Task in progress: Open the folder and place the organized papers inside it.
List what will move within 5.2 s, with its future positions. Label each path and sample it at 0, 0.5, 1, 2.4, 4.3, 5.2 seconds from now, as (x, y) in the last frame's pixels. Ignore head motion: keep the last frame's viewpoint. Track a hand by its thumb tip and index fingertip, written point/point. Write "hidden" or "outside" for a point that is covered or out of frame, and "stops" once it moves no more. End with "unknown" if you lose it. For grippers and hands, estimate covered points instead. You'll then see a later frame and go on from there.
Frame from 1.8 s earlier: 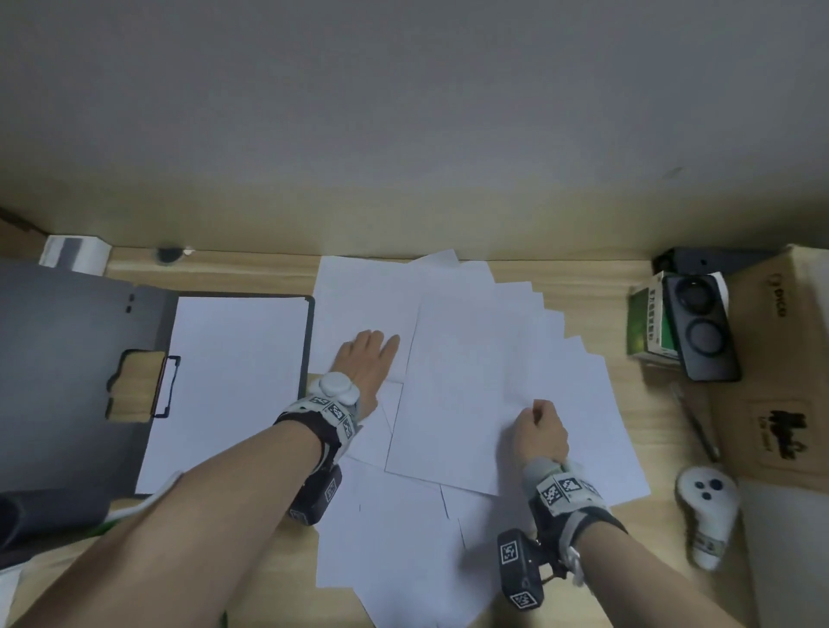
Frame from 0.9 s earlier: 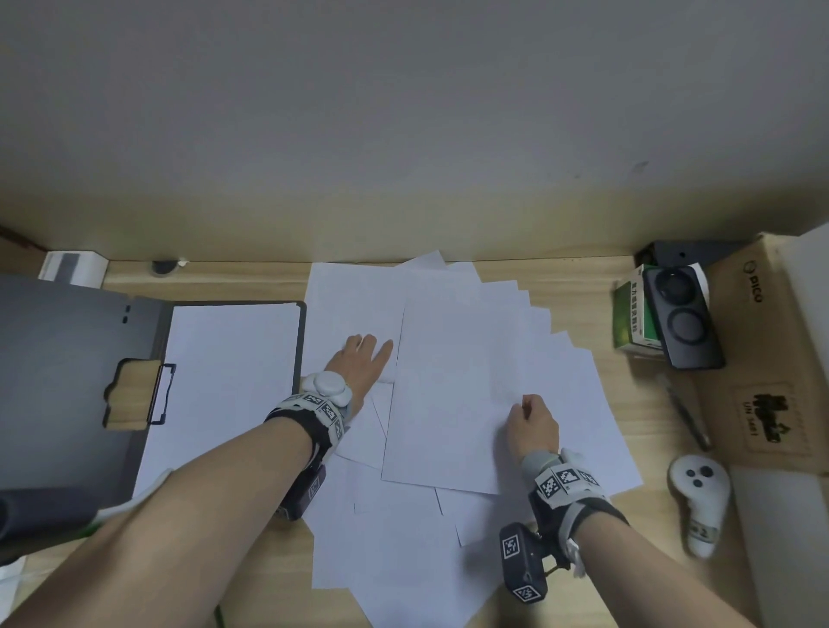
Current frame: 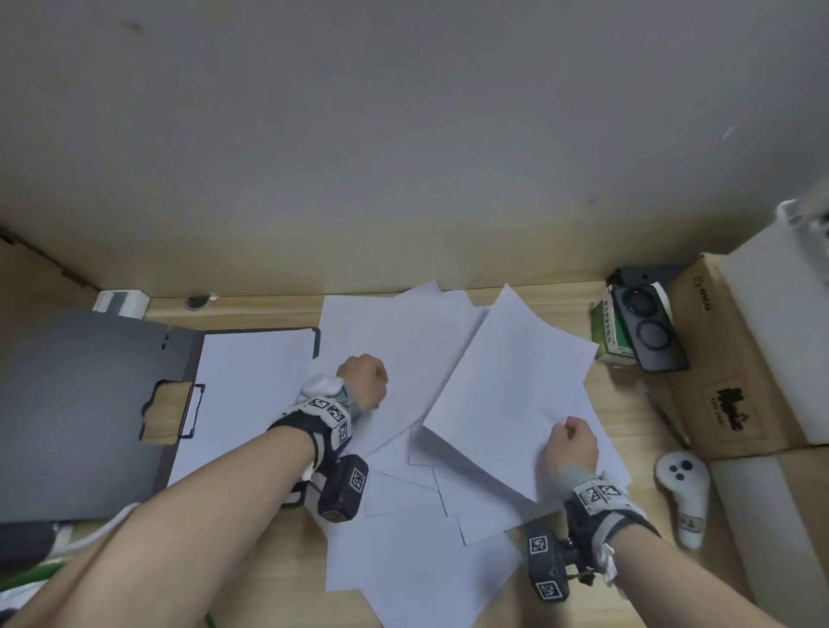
stack of white paper: (512, 392) (502, 443) (468, 461) (447, 450) (377, 499) (340, 480)
white paper sheet: (408, 363) (391, 382) (408, 388) hidden hidden hidden
left hand: (371, 383)/(386, 384) (358, 478)/(366, 454) (401, 460)/(402, 478) (390, 458)/(367, 432) (298, 500)/(302, 493) (278, 513)/(281, 517)
right hand: (565, 430)/(561, 427) (566, 477)/(558, 474) (532, 475)/(524, 473) (493, 457)/(490, 451) (454, 490)/(425, 487) (452, 472)/(459, 455)

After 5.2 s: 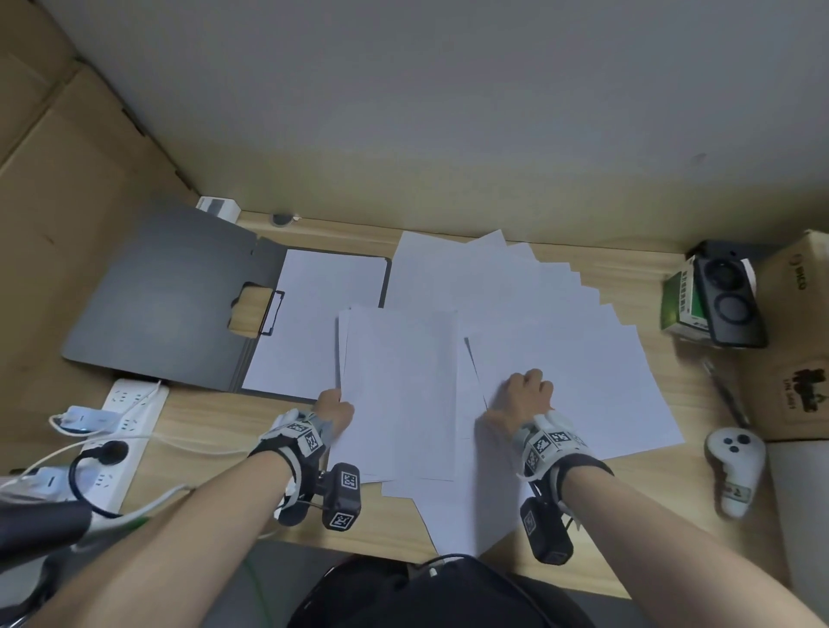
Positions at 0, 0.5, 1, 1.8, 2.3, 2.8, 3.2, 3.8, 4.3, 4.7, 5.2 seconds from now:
stack of white paper: (398, 394) (405, 389) (390, 405) (392, 398) (403, 371) (434, 288) (432, 337) (388, 326) (329, 319) (315, 318) (323, 328)
white paper sheet: (551, 382) (542, 360) (446, 357) (410, 377) hidden hidden hidden hidden hidden hidden hidden
left hand: (341, 411)/(344, 414) (340, 396)/(348, 394) (333, 400)/(344, 393) (362, 383)/(350, 400) (338, 400)/(351, 389) (357, 335)/(366, 313) (395, 357)/(392, 344) (321, 342)/(322, 338) (277, 307)/(265, 311) (267, 319)/(272, 320) (282, 303)/(266, 302)
right hand: (504, 405)/(512, 393) (503, 380)/(502, 388) (437, 405)/(433, 406) (449, 454)/(415, 460) (449, 407)/(477, 388) (458, 337)/(466, 317) (460, 364)/(465, 344) (407, 336)/(417, 338) (345, 321)/(356, 321) (329, 323)/(345, 323) (378, 329)/(391, 318)

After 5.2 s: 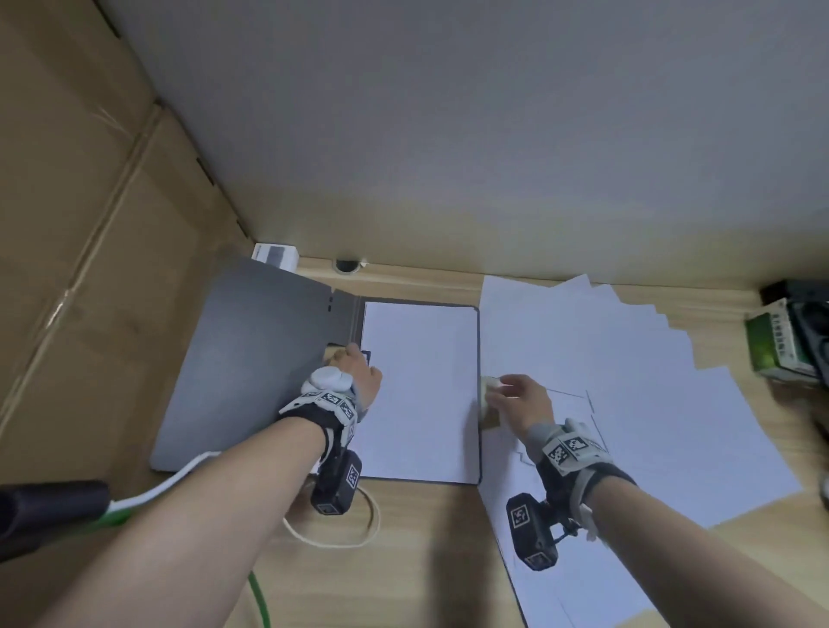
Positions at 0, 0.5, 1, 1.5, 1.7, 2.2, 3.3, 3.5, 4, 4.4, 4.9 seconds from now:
stack of white paper: hidden (744, 458) (744, 458) (746, 447) (761, 463) (724, 509) (614, 458) (588, 452) (612, 467) (655, 487) (562, 438)
white paper sheet: hidden hidden hidden hidden hidden (785, 453) (727, 452) (755, 416) (742, 436) (641, 464) hidden
left hand: (373, 368)/(350, 366) (542, 442)/(541, 438) (655, 512)/(649, 481) (661, 490)/(653, 483) (680, 519)/(665, 511) (655, 468)/(623, 462) (534, 436)/(541, 429) (515, 430)/(507, 407) (534, 441)/(547, 444) (561, 443)/(570, 449) (513, 437)/(498, 435)
right hand: (491, 394)/(499, 380) (643, 461)/(639, 444) (733, 511)/(725, 494) (739, 496)/(729, 514) (764, 476)/(735, 503) (728, 496)/(733, 502) (788, 492)/(776, 497) (805, 470)/(795, 461) (825, 470)/(797, 466) (697, 475)/(694, 480) (638, 403)/(643, 400)

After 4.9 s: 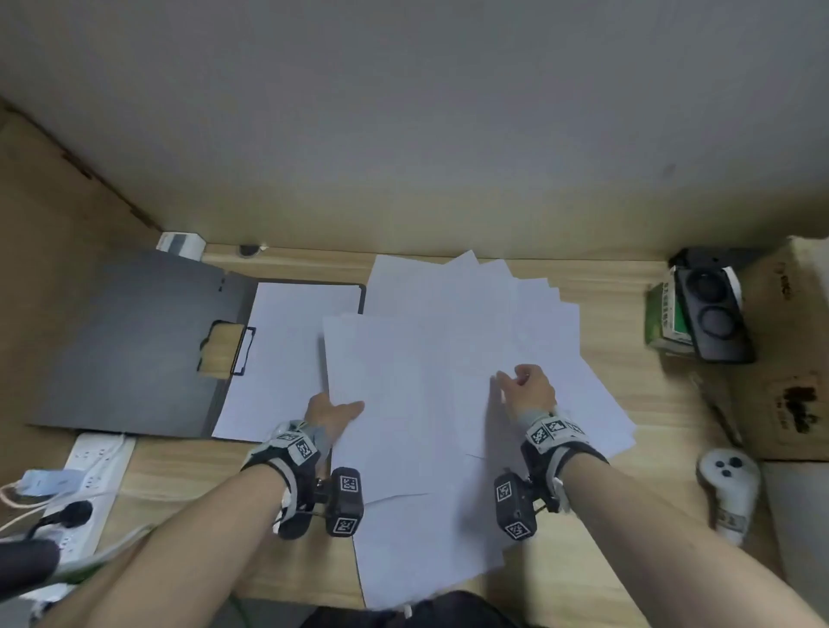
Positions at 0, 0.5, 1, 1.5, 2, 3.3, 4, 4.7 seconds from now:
stack of white paper: (389, 404) (391, 409) (404, 401) (402, 412) (397, 434) (404, 405) (395, 400) (414, 382)
white paper sheet: (473, 324) (486, 317) (520, 319) (515, 374) (432, 387) hidden hidden hidden
left hand: (362, 404)/(353, 403) (354, 413)/(328, 407) (360, 412)/(351, 410) (345, 420)/(357, 418) (375, 399)/(368, 414) (390, 403)/(343, 406) (352, 406)/(354, 398) (374, 395)/(380, 390)
right hand: (500, 375)/(515, 373) (519, 363)/(522, 369) (544, 400)/(549, 397) (512, 451)/(521, 453) (451, 472)/(465, 480) (517, 384)/(526, 395) (554, 414)/(553, 426) (471, 401)/(495, 382)

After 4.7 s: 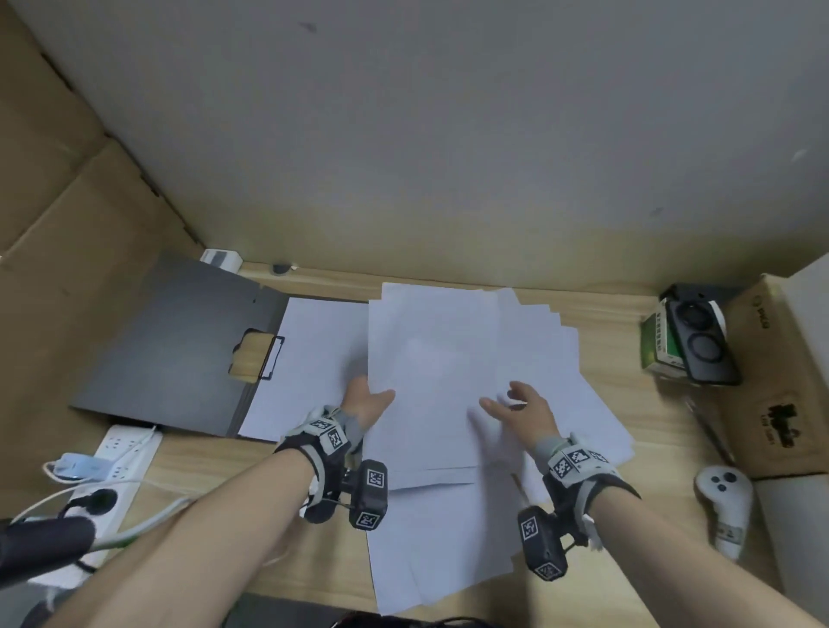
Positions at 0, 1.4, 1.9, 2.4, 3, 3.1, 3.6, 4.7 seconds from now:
stack of white paper: (430, 385) (444, 386) (409, 411) (405, 426) (402, 419) (402, 417) (418, 416) (412, 403)
white paper sheet: hidden hidden (494, 376) (503, 377) (535, 367) (538, 359) hidden hidden
left hand: (395, 392)/(400, 388) (414, 391)/(396, 395) (375, 429)/(369, 430) (364, 442)/(359, 442) (354, 427)/(351, 422) (355, 425)/(351, 419) (373, 389)/(370, 414) (364, 414)/(372, 419)
right hand: (484, 401)/(505, 387) (495, 376)/(504, 379) (529, 428)/(541, 434) (514, 429)/(530, 438) (591, 416)/(585, 430) (590, 411)/(585, 423) (465, 455)/(472, 462) (603, 409)/(596, 410)

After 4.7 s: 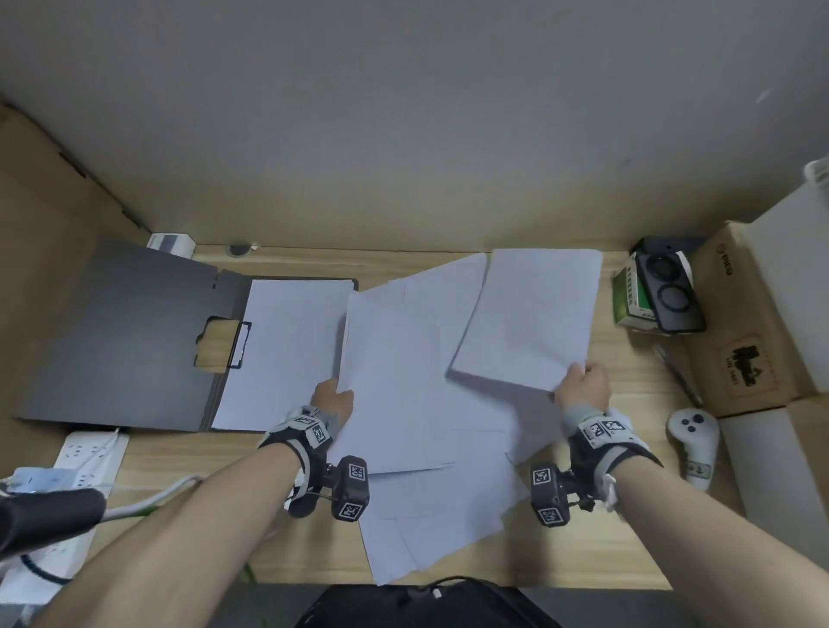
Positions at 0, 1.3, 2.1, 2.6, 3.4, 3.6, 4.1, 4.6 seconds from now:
stack of white paper: (392, 382) (394, 394) (411, 392) (402, 396) (410, 385) (399, 389) (413, 389) (431, 280)
white paper sheet: hidden hidden hidden (482, 366) (550, 332) (494, 349) hidden hidden
left hand: (344, 398)/(353, 401) (346, 415)/(347, 416) (375, 364)/(367, 390) (372, 422)/(354, 419) (360, 398)/(358, 393) (354, 403)/(359, 405) (373, 396)/(375, 397) (379, 312)/(378, 297)
right hand: (580, 370)/(574, 371) (520, 393)/(522, 400) (468, 438)/(485, 437) (511, 418)/(518, 421) (615, 381)/(611, 379) (559, 381)/(555, 379) (467, 415)/(475, 416) (460, 312)/(472, 302)

